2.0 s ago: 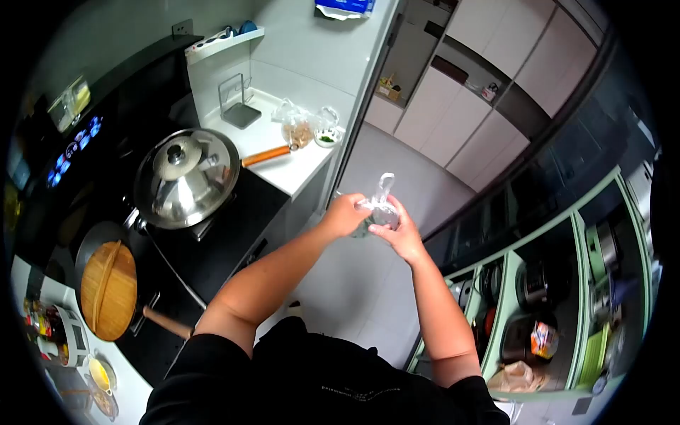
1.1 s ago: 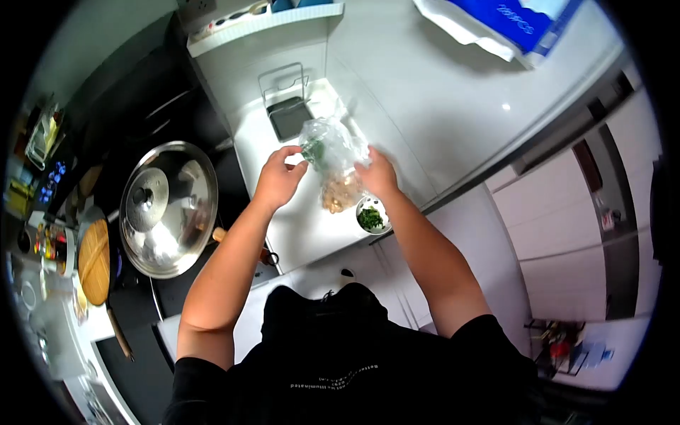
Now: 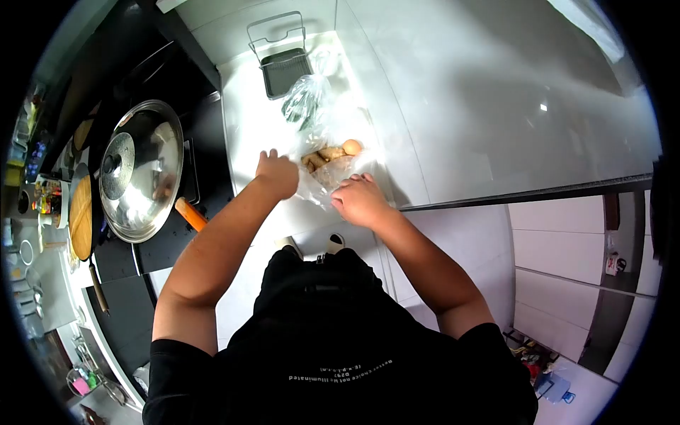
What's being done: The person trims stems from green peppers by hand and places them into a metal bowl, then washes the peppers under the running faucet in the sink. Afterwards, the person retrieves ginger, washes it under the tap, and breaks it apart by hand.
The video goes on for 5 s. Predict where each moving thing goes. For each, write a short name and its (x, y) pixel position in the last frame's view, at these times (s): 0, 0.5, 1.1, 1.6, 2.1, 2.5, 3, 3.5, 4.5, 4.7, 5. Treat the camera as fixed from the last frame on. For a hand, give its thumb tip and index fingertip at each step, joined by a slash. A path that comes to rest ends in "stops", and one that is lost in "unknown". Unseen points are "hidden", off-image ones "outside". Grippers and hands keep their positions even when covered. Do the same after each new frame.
clear plastic ginger bag: (327, 173) (330, 174) (326, 170) (326, 171) (327, 180) (324, 173) (321, 176) (321, 180) (318, 185) (319, 194) (315, 196)
large branched ginger root: (326, 157) (326, 157) (326, 157) (326, 157) (326, 157) (326, 157) (326, 157) (326, 157) (316, 166) (318, 165) (311, 168)
left hand: (285, 181)/(285, 174) (314, 208)/(321, 175) (309, 209)/(316, 186) (305, 206)/(311, 185) (300, 211)/(310, 194) (300, 191)/(300, 179) (306, 195)/(293, 159) (310, 204)/(284, 167) (293, 182)/(288, 170) (300, 194)/(299, 189) (293, 199)/(290, 192)
right hand: (337, 204)/(339, 202) (349, 156)/(350, 153) (356, 150)/(357, 147) (340, 158)/(346, 160) (343, 187)/(345, 180) (332, 158)/(332, 142) (331, 166)/(330, 148) (335, 167)/(341, 162) (326, 168)/(336, 163) (318, 187)/(325, 170) (315, 182)/(321, 158)

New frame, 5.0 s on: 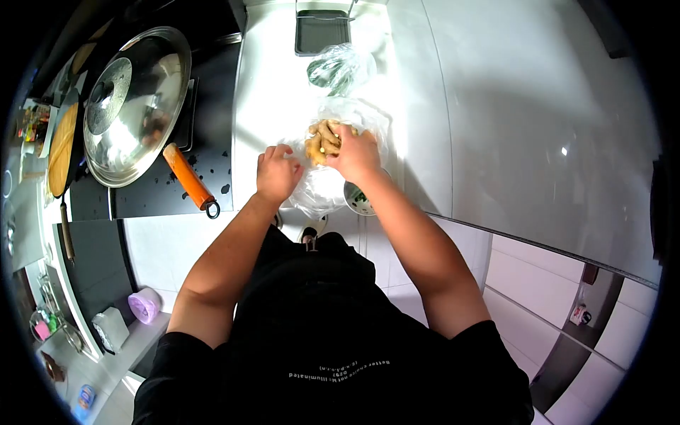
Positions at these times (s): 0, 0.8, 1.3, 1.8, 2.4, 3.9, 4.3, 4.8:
clear plastic ginger bag: (324, 173) (330, 169) (330, 169) (332, 166) (337, 150) (60, 349) (42, 303) (27, 268)
large branched ginger root: (327, 141) (343, 140) (338, 141) (335, 155) (336, 156) (81, 333) (62, 290) (44, 254)
small ginger piece: hidden (322, 137) (294, 125) (300, 125) (254, 116) (78, 362) (65, 346) (41, 303)
left hand: (298, 171)/(297, 162) (320, 151)/(313, 139) (289, 122)/(294, 125) (292, 118)/(302, 123) (239, 113)/(259, 114) (78, 368)/(77, 359) (65, 352)/(65, 345) (40, 307)/(41, 302)
right hand: (329, 158)/(341, 134) (336, 161)/(331, 153) (341, 152)/(340, 134) (331, 159)/(338, 116) (353, 107)/(353, 93) unknown

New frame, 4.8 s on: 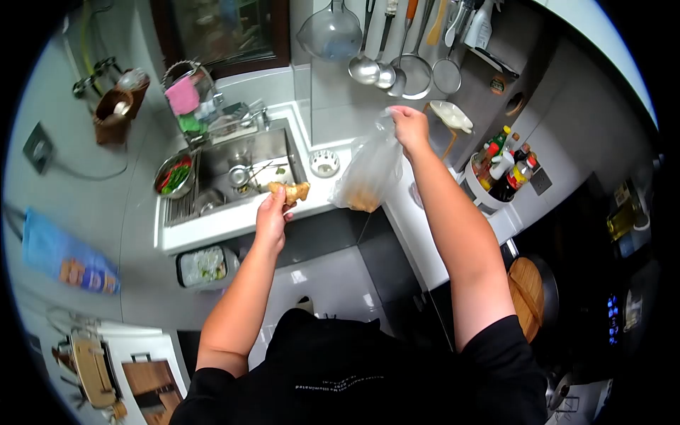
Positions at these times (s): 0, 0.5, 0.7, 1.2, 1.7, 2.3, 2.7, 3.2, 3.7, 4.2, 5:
clear plastic ginger bag: (370, 168) (368, 132) (372, 133) (383, 153) (363, 163) (365, 154) (365, 159) (364, 162) (365, 152) (370, 154) (387, 156)
large branched ginger root: (362, 199) (366, 163) (364, 168) (364, 168) (364, 168) (364, 168) (363, 167) (361, 170) (360, 161) (373, 144) (312, 131)
small ginger piece: (289, 191) (319, 142) (342, 133) (367, 150) (347, 177) (347, 176) (354, 175) (356, 179) (354, 174) (354, 172) (302, 152)
left hand: (280, 187)/(290, 190) (313, 138)/(319, 144) (336, 128)/(340, 133) (369, 150)/(365, 150) (351, 176)/(345, 174) (347, 180)/(344, 176) (354, 178)/(351, 175) (356, 184)/(352, 180) (354, 179)/(349, 175) (355, 177)/(349, 173) (305, 152)/(302, 153)
right hand: (392, 109)/(388, 109) (369, 98)/(368, 95) (376, 112)/(376, 104) (416, 141)/(414, 138) (370, 163)/(368, 162) (371, 152)/(368, 149) (376, 164)/(377, 161) (366, 172)/(371, 170) (370, 157)/(371, 156) (386, 145)/(390, 138) (329, 127)/(331, 128)

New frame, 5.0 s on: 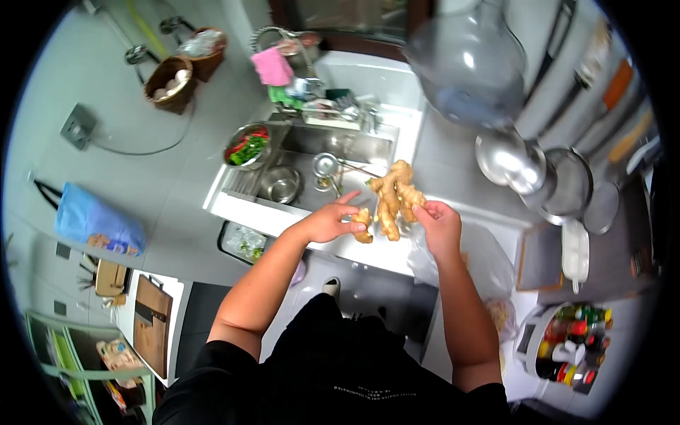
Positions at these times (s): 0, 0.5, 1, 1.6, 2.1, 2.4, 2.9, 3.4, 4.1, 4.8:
large branched ginger root: (395, 195) (274, 129) (234, 43) (208, 46) stops
small ginger piece: (362, 224) (229, 160) (195, 94) (188, 71) (197, 68) (255, 101) (309, 134) (337, 146) (341, 150) (316, 141)
left hand: (363, 230)/(365, 222) (229, 163)/(229, 157) (196, 101)/(192, 95) (190, 76)/(185, 74) (200, 73)/(193, 70) (253, 101)/(256, 102) (292, 129)/(290, 134) (298, 121)/(303, 118) (323, 133)/(327, 142) (310, 135)/(318, 135)
right hand: (415, 207)/(419, 206) (285, 129)/(294, 130) (241, 39)/(254, 42) (204, 37)/(211, 32) (207, 33)/(220, 30) (264, 90)/(263, 92) (309, 138)/(312, 137) (336, 150)/(339, 151) (337, 154)/(343, 156) (319, 139)/(324, 138)

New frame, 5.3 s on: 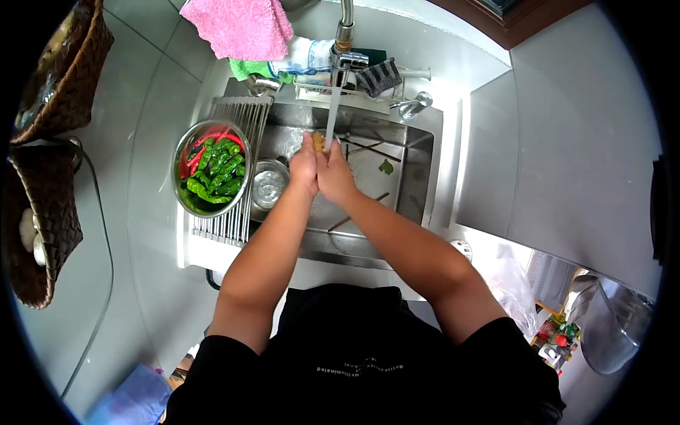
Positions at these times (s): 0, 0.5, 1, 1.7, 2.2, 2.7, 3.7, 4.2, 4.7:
small ginger piece: (319, 143) (321, 147) (317, 135) (322, 137) (319, 135) (322, 145) (326, 156) (328, 161) (325, 142)
left hand: (309, 135)/(326, 139) (305, 136)/(327, 140) (310, 134)/(327, 133) (306, 124)/(322, 128) (322, 130)/(329, 128) (318, 128)/(330, 130) (320, 139)/(334, 144) (320, 149)/(332, 149) (318, 136)/(331, 133)
right hand: (322, 146)/(326, 146) (327, 156)/(330, 152) (318, 133)/(321, 141) (330, 140)/(329, 141) (334, 136)/(328, 138) (337, 134)/(328, 143) (335, 129)/(336, 126) (330, 126)/(324, 127) (327, 127)/(327, 115)

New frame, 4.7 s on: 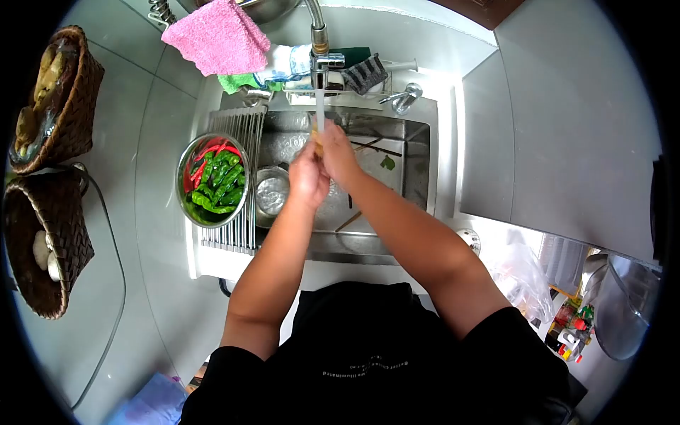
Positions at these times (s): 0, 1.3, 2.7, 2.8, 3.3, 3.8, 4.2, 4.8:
small ginger piece: (318, 143) (316, 138) (331, 138) (319, 143) (308, 127) (321, 136) (320, 133) (346, 170)
left hand: (310, 138)/(323, 135) (303, 120)/(322, 125) (306, 136)/(320, 132) (292, 138)/(309, 133) (299, 124)/(316, 138) (268, 105)/(276, 93) (292, 137)/(286, 121) (305, 244)/(303, 231)
right hand: (319, 129)/(318, 117) (318, 150)/(319, 137) (322, 141)/(323, 130) (320, 126)/(311, 134) (311, 122)/(307, 123) (322, 127)/(316, 133) (326, 142)/(320, 138) (340, 181)/(345, 175)

